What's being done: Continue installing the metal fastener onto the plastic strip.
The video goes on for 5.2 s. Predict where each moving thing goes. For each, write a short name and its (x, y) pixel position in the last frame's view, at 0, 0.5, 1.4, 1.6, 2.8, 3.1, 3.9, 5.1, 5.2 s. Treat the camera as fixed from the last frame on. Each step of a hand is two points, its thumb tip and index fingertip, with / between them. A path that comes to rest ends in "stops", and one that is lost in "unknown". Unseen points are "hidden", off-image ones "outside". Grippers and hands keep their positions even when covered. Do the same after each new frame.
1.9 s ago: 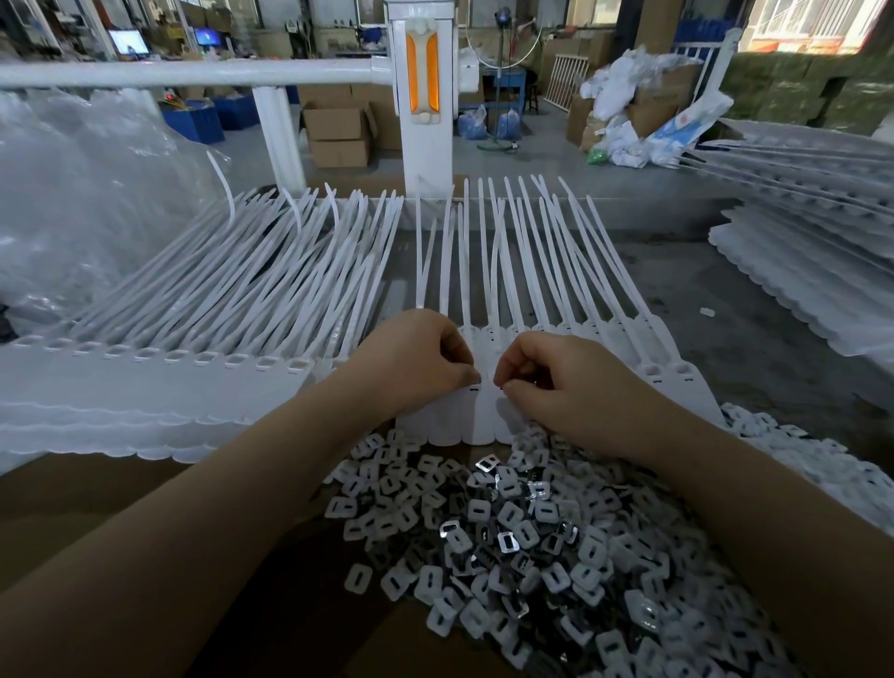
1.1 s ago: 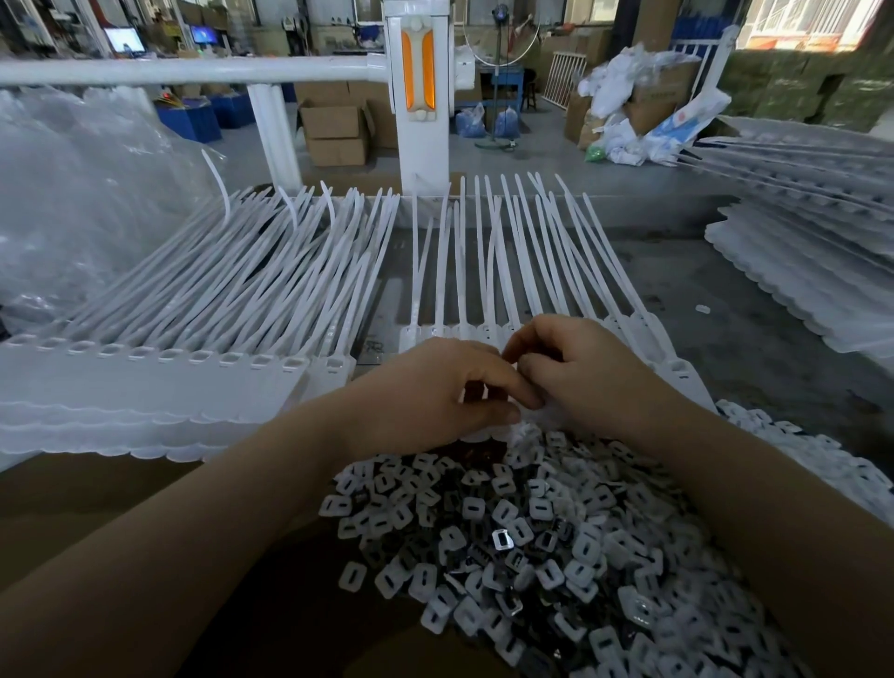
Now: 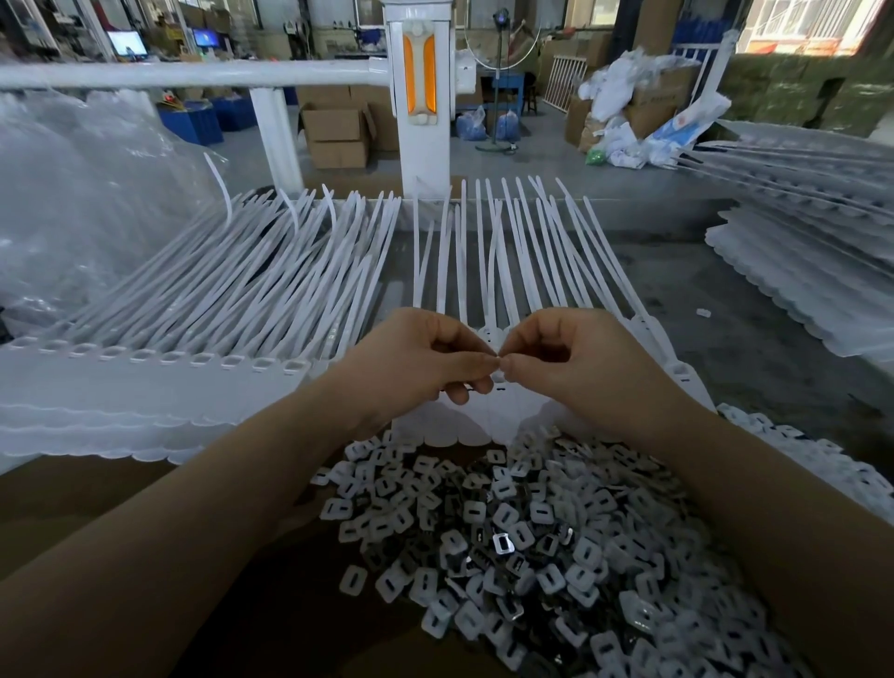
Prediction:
white plastic slotted cap: (499, 361) (491, 354) (471, 375) (472, 376) (470, 376) hidden hidden hidden hidden
small metal fastener: (482, 462) (482, 462) (482, 462) (482, 462) (482, 462) (482, 462) (482, 464) (495, 364) (494, 360)
left hand: (492, 357)/(493, 368) (484, 352)/(487, 356) (477, 353)/(471, 367) (477, 358)/(470, 368) (475, 371)/(448, 361) (484, 372)/(471, 359) (484, 460)/(500, 451) (489, 362)/(483, 335) (477, 341)/(478, 330)
right hand: (498, 360)/(498, 360) (487, 363)/(501, 342) (505, 368)/(503, 363) (505, 369)/(503, 364) (502, 370)/(499, 363) (505, 372)/(499, 365) (505, 368)/(501, 363) (492, 352)/(492, 360) (494, 345)/(495, 357)

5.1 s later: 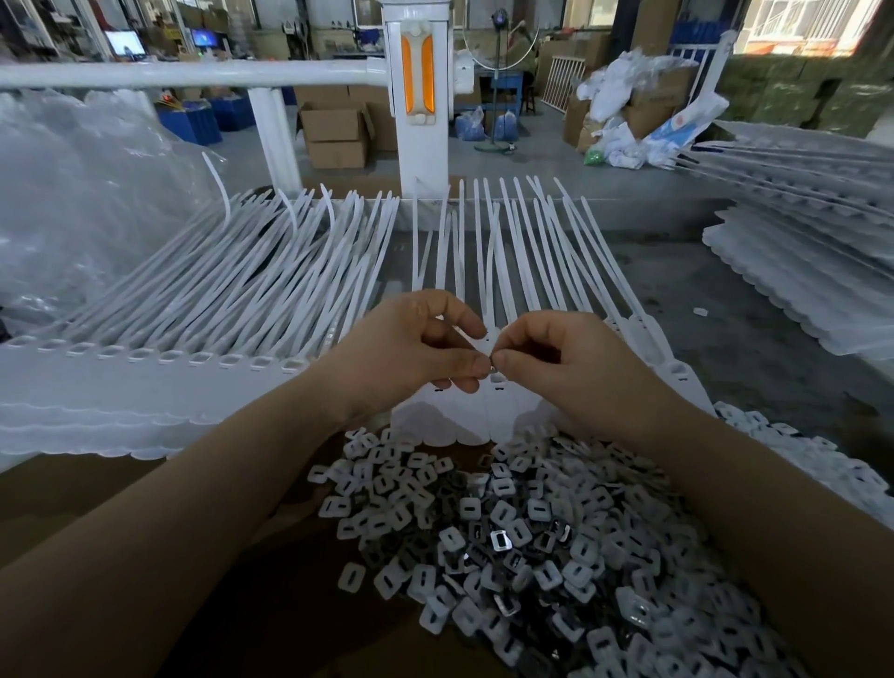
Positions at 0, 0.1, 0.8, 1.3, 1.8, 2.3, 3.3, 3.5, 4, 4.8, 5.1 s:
white plastic slotted cap: hidden hidden hidden hidden hidden (499, 453) (485, 371) (486, 360) (488, 347) (499, 351) (497, 368)
left hand: (487, 363)/(481, 336) (475, 342)/(476, 330) (482, 390)/(476, 372) (482, 391)/(475, 375) (531, 453)/(531, 431) (508, 457)/(493, 442) (479, 365)/(488, 355) (478, 355)/(477, 343) (477, 337)/(483, 348) (501, 348)/(493, 358) (495, 357)/(490, 364)
right hand: (490, 353)/(489, 361) (492, 346)/(492, 358) (493, 360)/(498, 368) (504, 370)/(491, 375) (514, 349)/(501, 348) (514, 348)/(504, 350) (507, 346)/(495, 342) (487, 363)/(479, 349) (487, 350)/(493, 352) (494, 345)/(502, 355) (518, 360)/(508, 351)

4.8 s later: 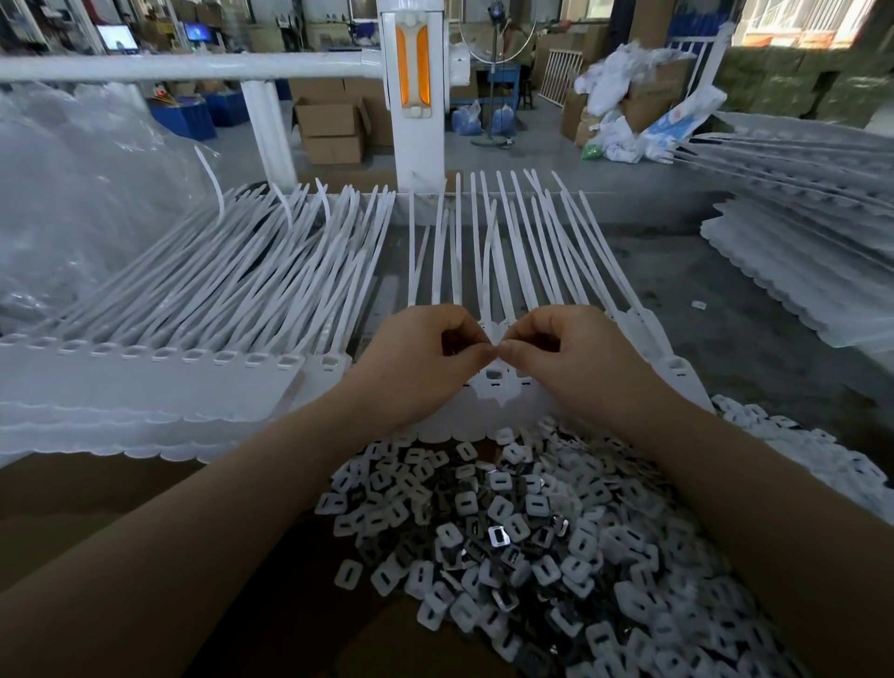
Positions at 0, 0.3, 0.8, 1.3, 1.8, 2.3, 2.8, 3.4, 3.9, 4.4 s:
white plastic slotted cap: (496, 347) (494, 364) (496, 367) (496, 370) (497, 370) (497, 371) (498, 371) (498, 371) (498, 373) hidden
left hand: (497, 344)/(490, 354) (492, 353)/(487, 360) (498, 352)/(485, 361) (498, 343)/(484, 355) (493, 348)/(477, 356) (497, 354)/(492, 357) (498, 355)/(493, 359) (496, 355)/(495, 364) (497, 353)/(484, 368) (499, 367)/(499, 369)
right hand: (491, 341)/(499, 351) (515, 355)/(505, 346) (515, 358)/(487, 356) (496, 353)/(494, 359) (505, 355)/(493, 360) (514, 356)/(489, 362) (513, 363)/(490, 366) (515, 362)/(495, 366) (513, 358)/(493, 358) (522, 351)/(498, 353)

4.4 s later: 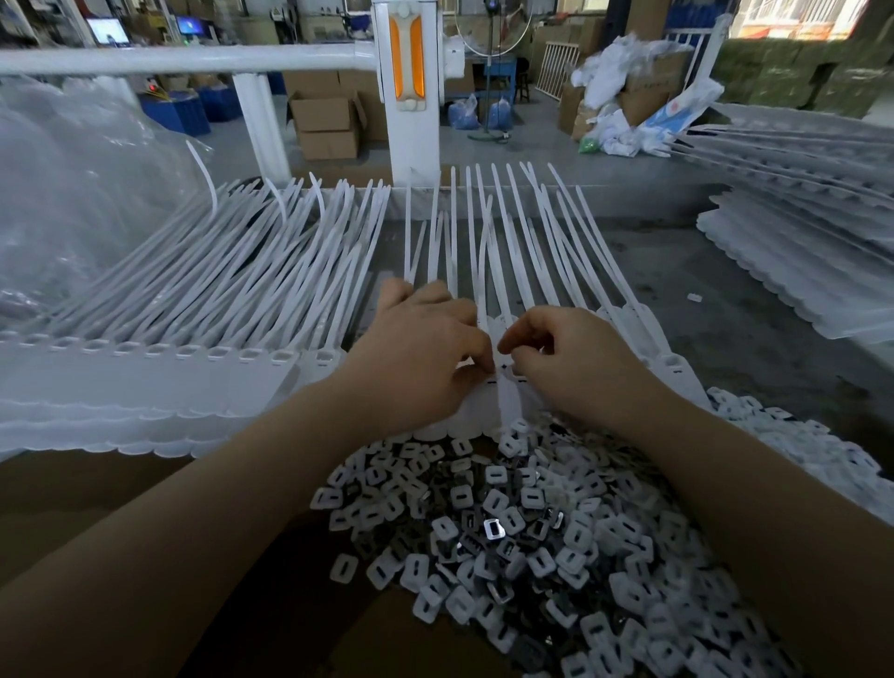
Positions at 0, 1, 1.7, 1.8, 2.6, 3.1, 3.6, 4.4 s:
sheet of white plastic seal strips: (513, 309) (487, 313) stops
small metal fastener: (493, 528) (493, 528) (478, 512) (480, 508) (475, 359) (478, 374) (477, 377) (479, 400)
left hand: (494, 362)/(495, 364) (465, 435)/(475, 419) (478, 511)/(503, 482) (481, 511)/(503, 486) (479, 381)/(470, 364) (471, 392)/(472, 369) (472, 393)/(471, 375) (479, 387)/(477, 377)
right hand: (517, 345)/(493, 348) (493, 365)/(460, 357) (509, 342)/(471, 345) (509, 338)/(473, 342) (479, 355)/(477, 358) (483, 374)/(481, 375) (481, 377)/(478, 374) (482, 363)/(484, 377)

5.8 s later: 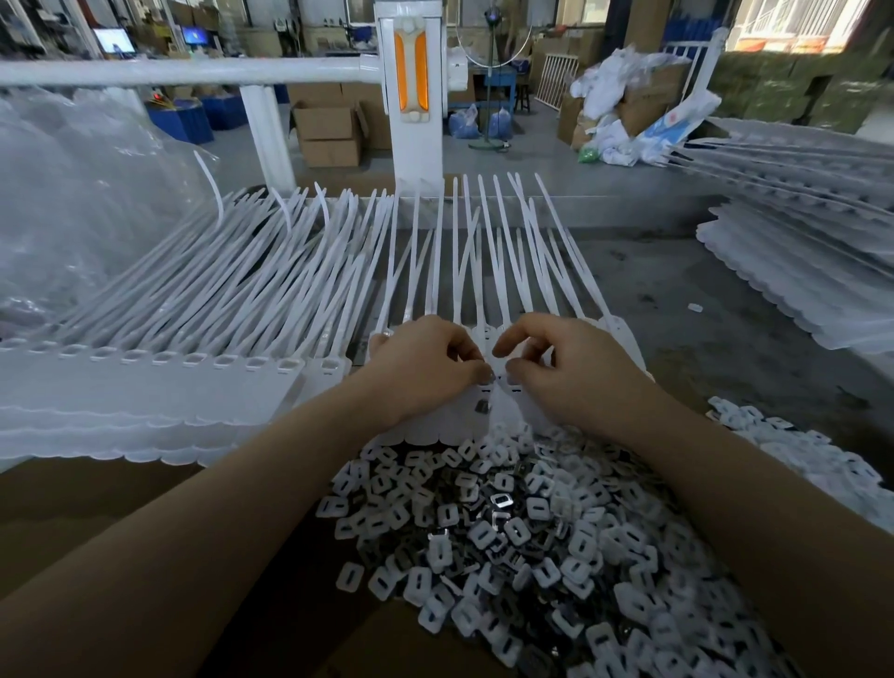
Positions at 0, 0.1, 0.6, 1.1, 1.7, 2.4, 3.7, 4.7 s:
small metal fastener: (482, 407) (482, 407) (482, 407) (482, 407) (490, 382) (498, 348) (518, 380) (518, 380)
left hand: (496, 357)/(482, 369) (497, 355)/(483, 368) (496, 364)/(478, 371) (479, 381)/(492, 378) (487, 375)/(492, 377) (481, 345)/(488, 346) (481, 380)/(517, 368) (484, 383)/(525, 372)
right hand: (505, 359)/(494, 356) (501, 365)/(488, 367) (496, 370)/(484, 374) (508, 369)/(489, 369) (506, 358)/(492, 357) (499, 340)/(506, 350) (530, 360)/(525, 363) (522, 358)/(521, 362)

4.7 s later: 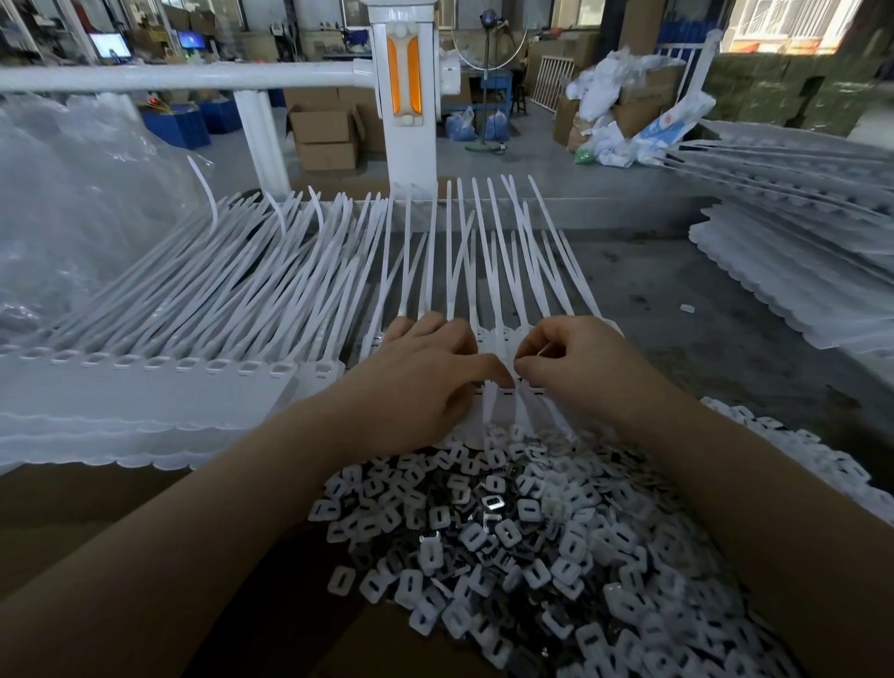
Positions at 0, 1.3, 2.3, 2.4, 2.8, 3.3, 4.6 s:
white plastic slotted cap: hidden (493, 352) (508, 364) (506, 377) stops
left hand: (477, 385)/(517, 373) (484, 366)/(488, 374) (481, 390)/(485, 385) (483, 391)/(485, 384) (484, 388)/(486, 377) (485, 390)/(488, 382) (479, 386)/(513, 369)
right hand: (515, 359)/(514, 364) (493, 347)/(494, 353) (506, 354)/(502, 363) (505, 360)/(497, 367) (503, 361)/(498, 368) (503, 366)/(499, 372) (514, 348)/(508, 348)

